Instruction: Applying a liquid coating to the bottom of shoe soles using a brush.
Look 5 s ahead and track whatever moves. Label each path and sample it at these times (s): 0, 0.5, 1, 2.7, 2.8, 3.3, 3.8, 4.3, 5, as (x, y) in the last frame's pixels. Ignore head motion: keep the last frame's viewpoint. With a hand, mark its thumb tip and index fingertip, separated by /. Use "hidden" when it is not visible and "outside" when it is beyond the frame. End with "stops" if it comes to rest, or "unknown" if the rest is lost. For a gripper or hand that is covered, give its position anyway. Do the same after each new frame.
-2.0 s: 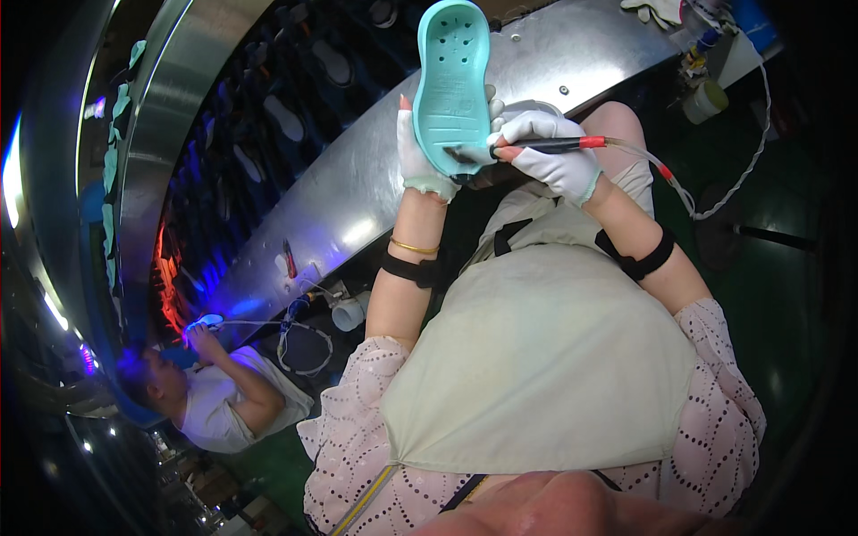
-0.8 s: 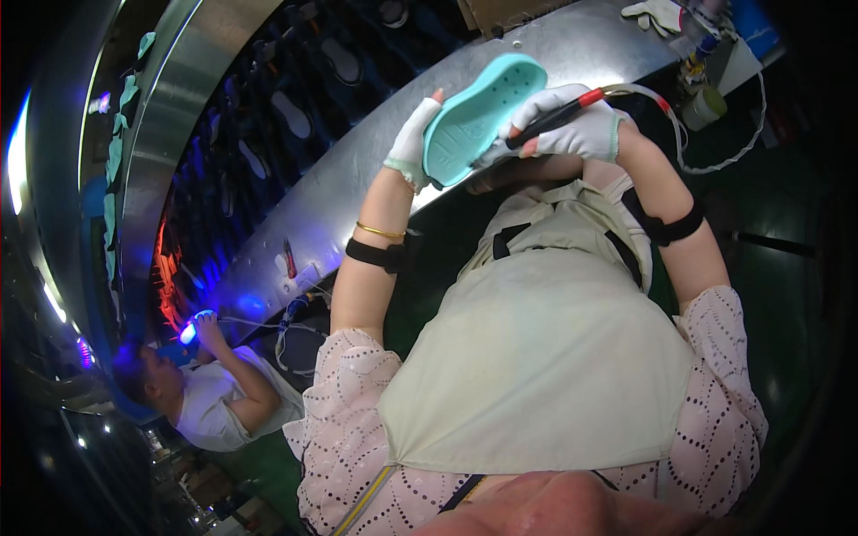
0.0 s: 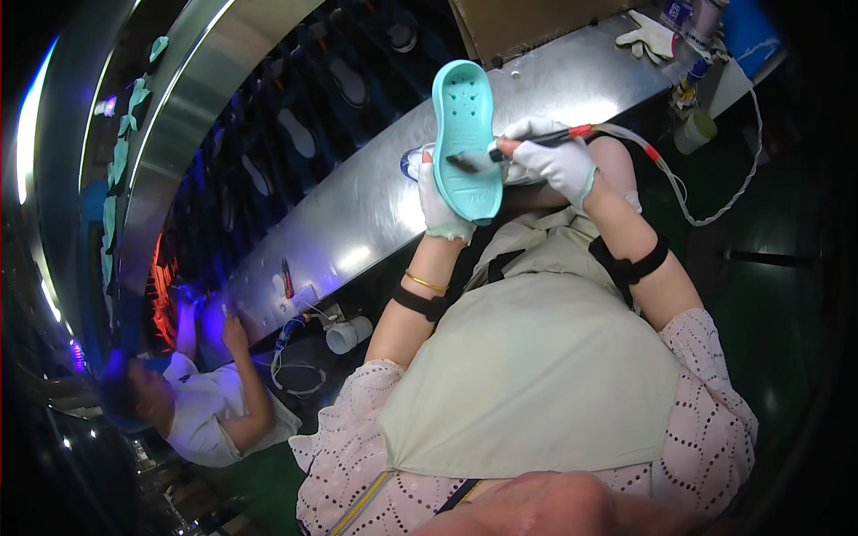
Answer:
black brush with red tape and feed tube: (531, 143) (524, 164) (560, 155) (548, 158) (542, 157) (539, 148) (530, 156) (503, 184) (529, 229)
turquoise shoe sole: (466, 141) (448, 146) (216, 13) outside outside outside hidden hidden hidden
turquoise shoe sole: hidden hidden hidden (135, 130) (141, 138) (438, 244) (493, 215) (478, 220) (478, 235)
left hand: (416, 153)/(468, 134) (400, 153)/(453, 138) (161, 44)/outside (121, 144)/(129, 133) (130, 135)/(140, 126) (375, 168)/(438, 166) (415, 182)/(460, 153) (409, 184)/(446, 152) (431, 225)/(490, 210)
right hand: (506, 145)/(505, 143) (512, 166)/(498, 152) (537, 160)/(538, 146) (523, 168)/(520, 154) (520, 168)/(518, 153) (518, 161)/(518, 145) (507, 163)/(502, 136) (477, 194)/(469, 167) (510, 236)/(504, 227)

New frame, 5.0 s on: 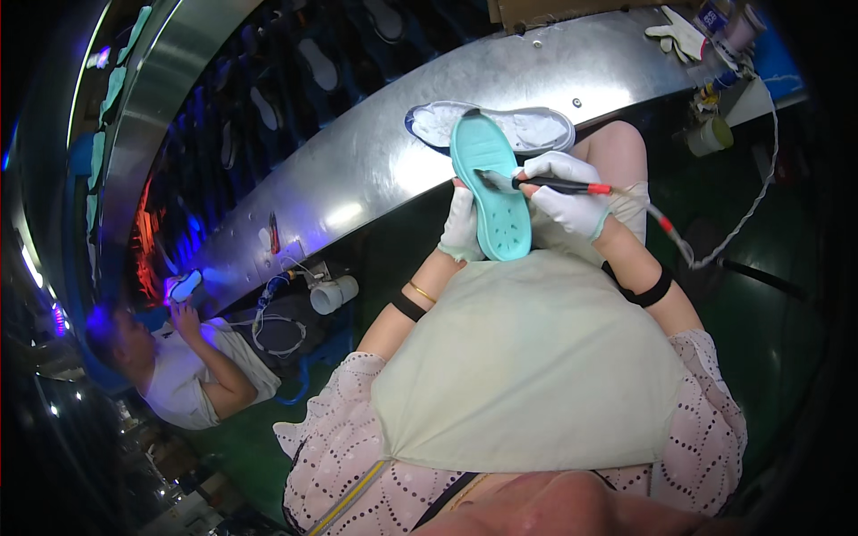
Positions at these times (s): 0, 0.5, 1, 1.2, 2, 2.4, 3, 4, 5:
black brush with red tape and feed tube: (547, 185) (532, 197) (535, 173) (526, 191) (540, 170) (548, 145) (562, 124) (530, 184) (537, 189)
turquoise shoe sole: (491, 185) (426, 135) (444, 126) (466, 132) (473, 149) (418, 98) (437, 158) (476, 150) (465, 108)
left hand: (443, 170)/(504, 160) (380, 159)/(459, 108) (373, 139)/(475, 106) (404, 125)/(491, 108) (464, 107)/(484, 126) (376, 98)/(436, 78) (366, 123)/(447, 103) (425, 132)/(481, 117) (409, 129)/(466, 94)
right hand: (526, 189)/(521, 179) (508, 204)/(503, 190) (512, 188)/(511, 176) (509, 215)/(504, 199) (512, 182)/(516, 178) (520, 147)/(517, 143) (572, 101)/(545, 104) (509, 180)/(505, 168) (504, 187)/(505, 173)

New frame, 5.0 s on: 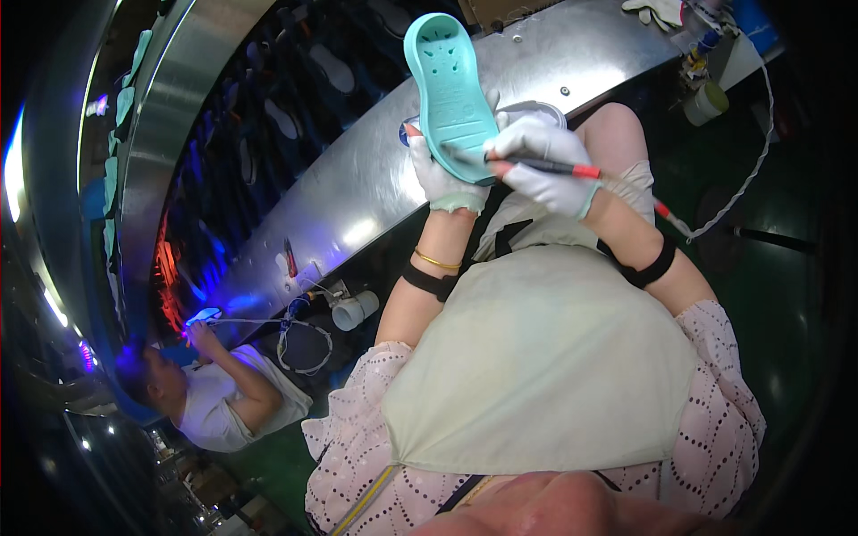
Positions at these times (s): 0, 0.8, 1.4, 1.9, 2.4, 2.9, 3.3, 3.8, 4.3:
black brush with red tape and feed tube: (530, 162) (533, 185) (521, 153) (519, 164) (514, 164) (527, 89) (525, 122) (558, 140) (564, 126)
turquoise shoe sole: (452, 99) (448, 91) (493, 124) (458, 103) (452, 109) (461, 127) (439, 120) (198, 22) outside
left hand: (402, 126)/(452, 87) (386, 98)/(461, 77) (446, 100)/(465, 100) (407, 104)/(472, 97) (405, 127)/(462, 100) (404, 135)/(470, 114) (375, 136)/(440, 112) (114, 84)/outside (151, 93)/(127, 88)
right hand: (498, 164)/(496, 152) (504, 197)/(499, 182) (508, 178)/(498, 166) (492, 171)/(487, 163) (482, 167)/(484, 161) (505, 94)/(500, 78) (505, 137)/(499, 123) (536, 149)/(538, 136) (555, 139)/(557, 121)

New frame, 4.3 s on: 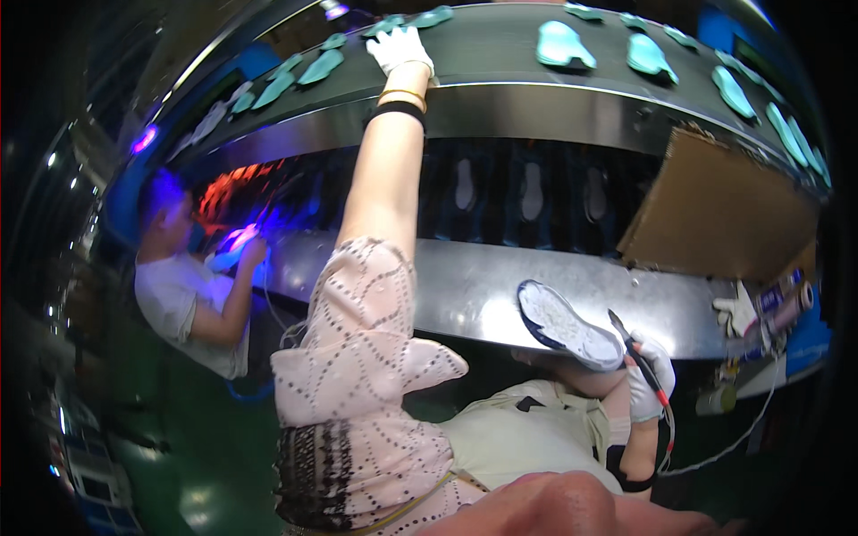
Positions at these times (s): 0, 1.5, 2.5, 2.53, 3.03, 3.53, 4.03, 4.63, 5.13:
black brush with red tape and feed tube: (637, 355) (617, 340) (592, 389) (585, 391) (592, 377) (579, 380) (579, 378) (593, 370) (584, 355)
turquoise shoe sole: hidden (573, 366) (548, 371) (547, 367) (538, 308) (563, 308) (563, 331) (557, 321) (545, 280)
left hand: (426, 64)/(415, 36) (553, 312)/(589, 318) (525, 330)/(564, 351) (525, 332)/(563, 352) (492, 294)/(566, 303) (533, 278)/(588, 304) (573, 292)/(581, 318) (568, 284)/(575, 305) (509, 260)/(545, 255)
right hand: (625, 359)/(637, 350) (600, 333)/(612, 314) (572, 386)/(574, 379) (570, 388)/(572, 381) (570, 374)/(572, 366) (558, 384)/(562, 373) (553, 384)/(558, 379) (567, 373)/(571, 368) (601, 342)/(581, 343)

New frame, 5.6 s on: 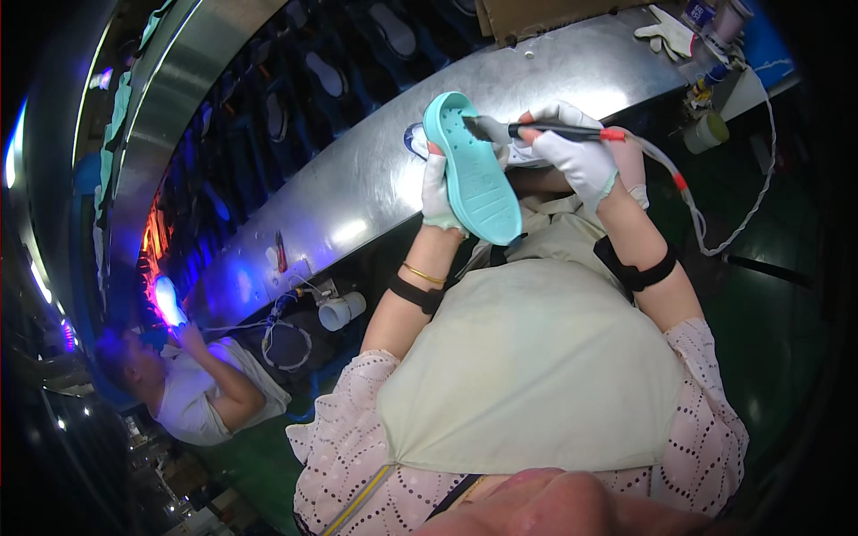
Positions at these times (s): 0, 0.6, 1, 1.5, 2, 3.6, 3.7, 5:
black brush with red tape and feed tube: (547, 130) (524, 179) (529, 192) (547, 148) (528, 192) (524, 162) (520, 173) (543, 153)
turquoise shoe sole: (472, 170) (471, 158) (447, 150) (460, 123) (452, 109) (453, 107) (450, 107) (454, 144)
left hand: (425, 145)/(474, 126) (420, 141)/(473, 121) (390, 139)/(458, 112) (399, 142)/(460, 108) (406, 128)/(458, 96) (408, 108)/(467, 99) (404, 111)/(465, 97) (411, 155)/(461, 132)
right hand: (528, 134)/(527, 124) (502, 178)/(499, 162) (505, 195)/(503, 186) (519, 146)/(517, 145) (499, 193)/(500, 187) (499, 170)/(500, 164) (492, 180)/(494, 175) (520, 160)/(520, 146)

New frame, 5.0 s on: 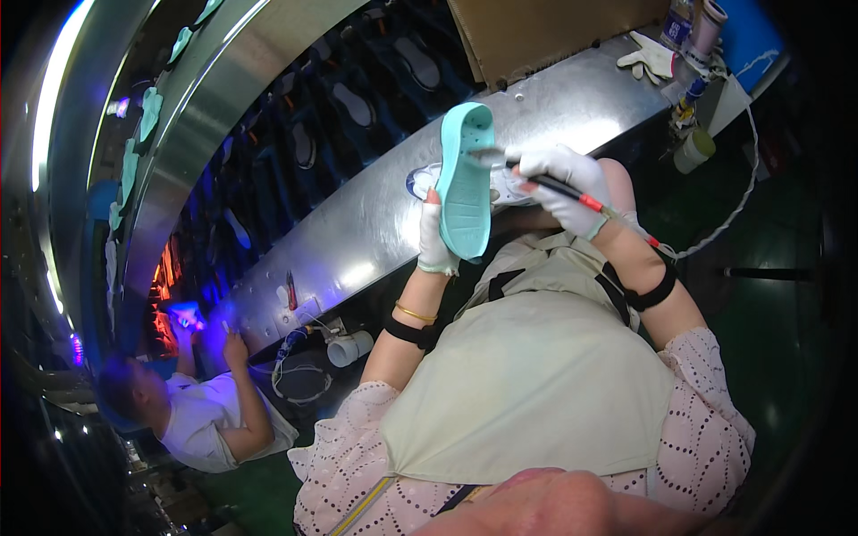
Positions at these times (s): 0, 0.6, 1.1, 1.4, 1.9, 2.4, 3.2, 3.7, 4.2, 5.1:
black brush with red tape and feed tube: (543, 180) (524, 205) (559, 189) (561, 181) (531, 201) (550, 178) (511, 199) (518, 210) (528, 242) (523, 213)
turquoise shoe sole: (465, 181) (434, 157) outside outside hidden hidden hidden hidden hidden hidden
turquoise shoe sole: hidden hidden hidden (148, 120) (151, 118) (380, 238) (499, 225) (475, 233) (473, 237) (433, 183)
left hand: (428, 188)/(471, 169) (388, 170)/(437, 149) outside (184, 72)/(174, 61) (151, 127)/(147, 127) (283, 153)/(305, 187) (429, 188)/(473, 161) (413, 189)/(464, 170) (427, 226)/(484, 215) (373, 186)/(460, 155)
right hand: (524, 187)/(523, 174) (516, 205)/(506, 197) (544, 192)/(544, 185) (546, 184)/(548, 175) (520, 199)/(511, 193) (531, 183)/(532, 170) (488, 196)/(484, 166) (490, 226)/(480, 196) (510, 247)/(505, 238) (499, 229)/(499, 220)

